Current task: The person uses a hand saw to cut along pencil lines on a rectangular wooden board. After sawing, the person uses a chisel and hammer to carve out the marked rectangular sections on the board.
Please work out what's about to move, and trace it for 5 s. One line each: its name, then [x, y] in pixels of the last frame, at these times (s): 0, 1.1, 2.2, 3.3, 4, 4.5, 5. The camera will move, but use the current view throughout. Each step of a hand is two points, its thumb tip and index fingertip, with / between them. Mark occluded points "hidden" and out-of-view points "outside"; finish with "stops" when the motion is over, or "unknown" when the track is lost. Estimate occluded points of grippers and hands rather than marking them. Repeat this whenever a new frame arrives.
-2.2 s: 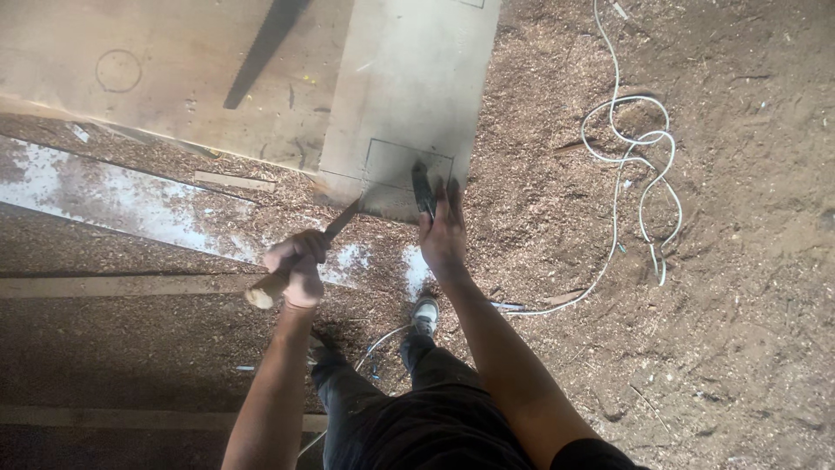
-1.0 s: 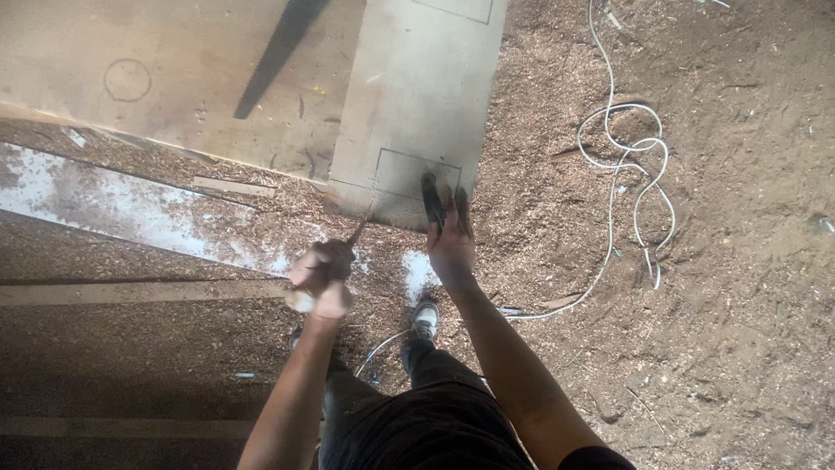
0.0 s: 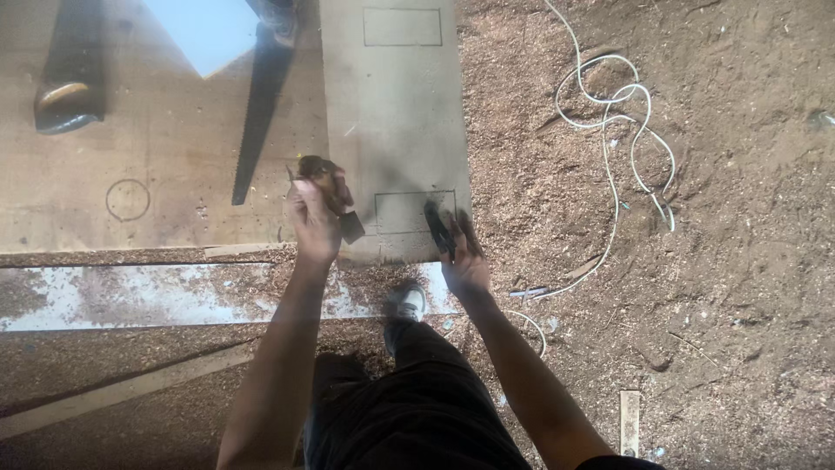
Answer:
wooden-handled chisel: [333, 198] [339, 161] [335, 156] [317, 152] [323, 141] [322, 147] [326, 151]
black claw hammer: [441, 232] [433, 225] [424, 216] [377, 78] [371, 80] [410, 95] [386, 114]
left hand: [305, 186]/[338, 180] [311, 137]/[348, 162] [353, 136]/[344, 157] [339, 129]/[337, 137] [342, 125]/[339, 138] [344, 129]/[335, 149] [345, 132]/[341, 151]
right hand: [448, 243]/[455, 218] [441, 255]/[442, 243] [423, 221]/[427, 206] [356, 70]/[373, 72] [338, 76]/[355, 74] [385, 84]/[399, 92] [349, 104]/[360, 94]

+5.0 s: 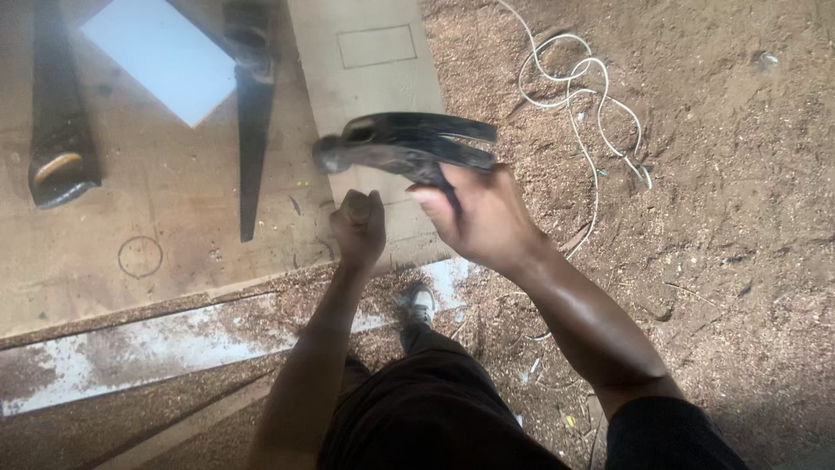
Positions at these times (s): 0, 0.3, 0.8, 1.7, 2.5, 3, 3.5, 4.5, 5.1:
wooden-handled chisel: [359, 215] [363, 220] [365, 225] [366, 235] [315, 248] [332, 242] [311, 254] [311, 259] [326, 258]
black claw hammer: [441, 180] [434, 193] [440, 226] [446, 232] [442, 231] [445, 229] [447, 227] [451, 215] [365, 217]
left hand: [372, 192]/[373, 211] [378, 196]/[381, 212] [377, 197]/[379, 210] [383, 217]/[378, 236] [322, 222]/[319, 231] [348, 222]/[348, 245] [316, 230]/[318, 249] [315, 234]/[317, 248] [331, 236]/[330, 229]
right hand: [408, 182]/[407, 166] [412, 193]/[415, 181] [404, 204]/[407, 187] [430, 210]/[434, 214] [425, 208]/[429, 215] [427, 207]/[431, 213] [428, 204]/[433, 209] [428, 182]/[432, 193] [300, 256]/[301, 216]

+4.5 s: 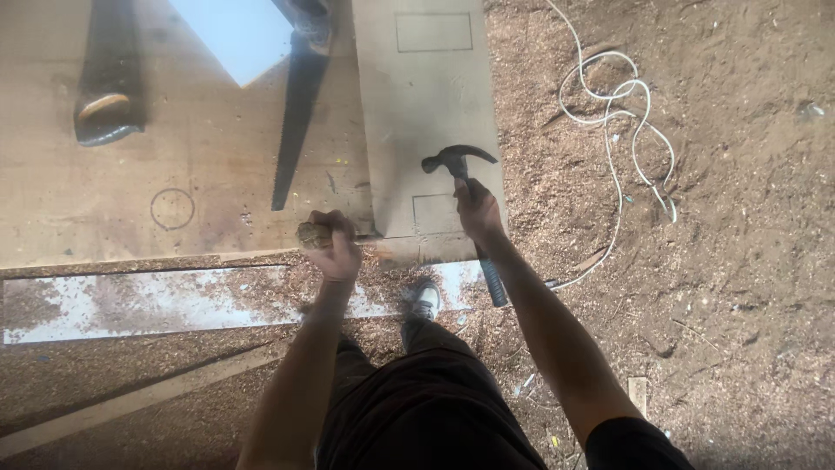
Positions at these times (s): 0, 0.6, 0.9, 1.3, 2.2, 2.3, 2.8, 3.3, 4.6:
wooden-handled chisel: [334, 235] [349, 236] [342, 233] [338, 235] [351, 227] [348, 226] [347, 230] [348, 224] [337, 232]
black claw hammer: [474, 211] [408, 193] [385, 195] [386, 198] [416, 195] [377, 190] [392, 211] [375, 199] [418, 169]
left hand: [341, 211]/[341, 225] [357, 215]/[357, 208] [353, 211]/[358, 209] [353, 209]/[361, 209] [362, 214]/[363, 212] [361, 212]/[365, 214] [359, 214]/[359, 208] [359, 214]/[361, 210] [345, 215]/[343, 238]
right hand: [457, 175]/[457, 188] [339, 223]/[344, 184] [333, 218]/[339, 182] [336, 230]/[345, 201] [348, 220]/[356, 189] [345, 216]/[352, 186] [343, 226]/[331, 193] [333, 220]/[330, 201] [404, 172]/[408, 170]

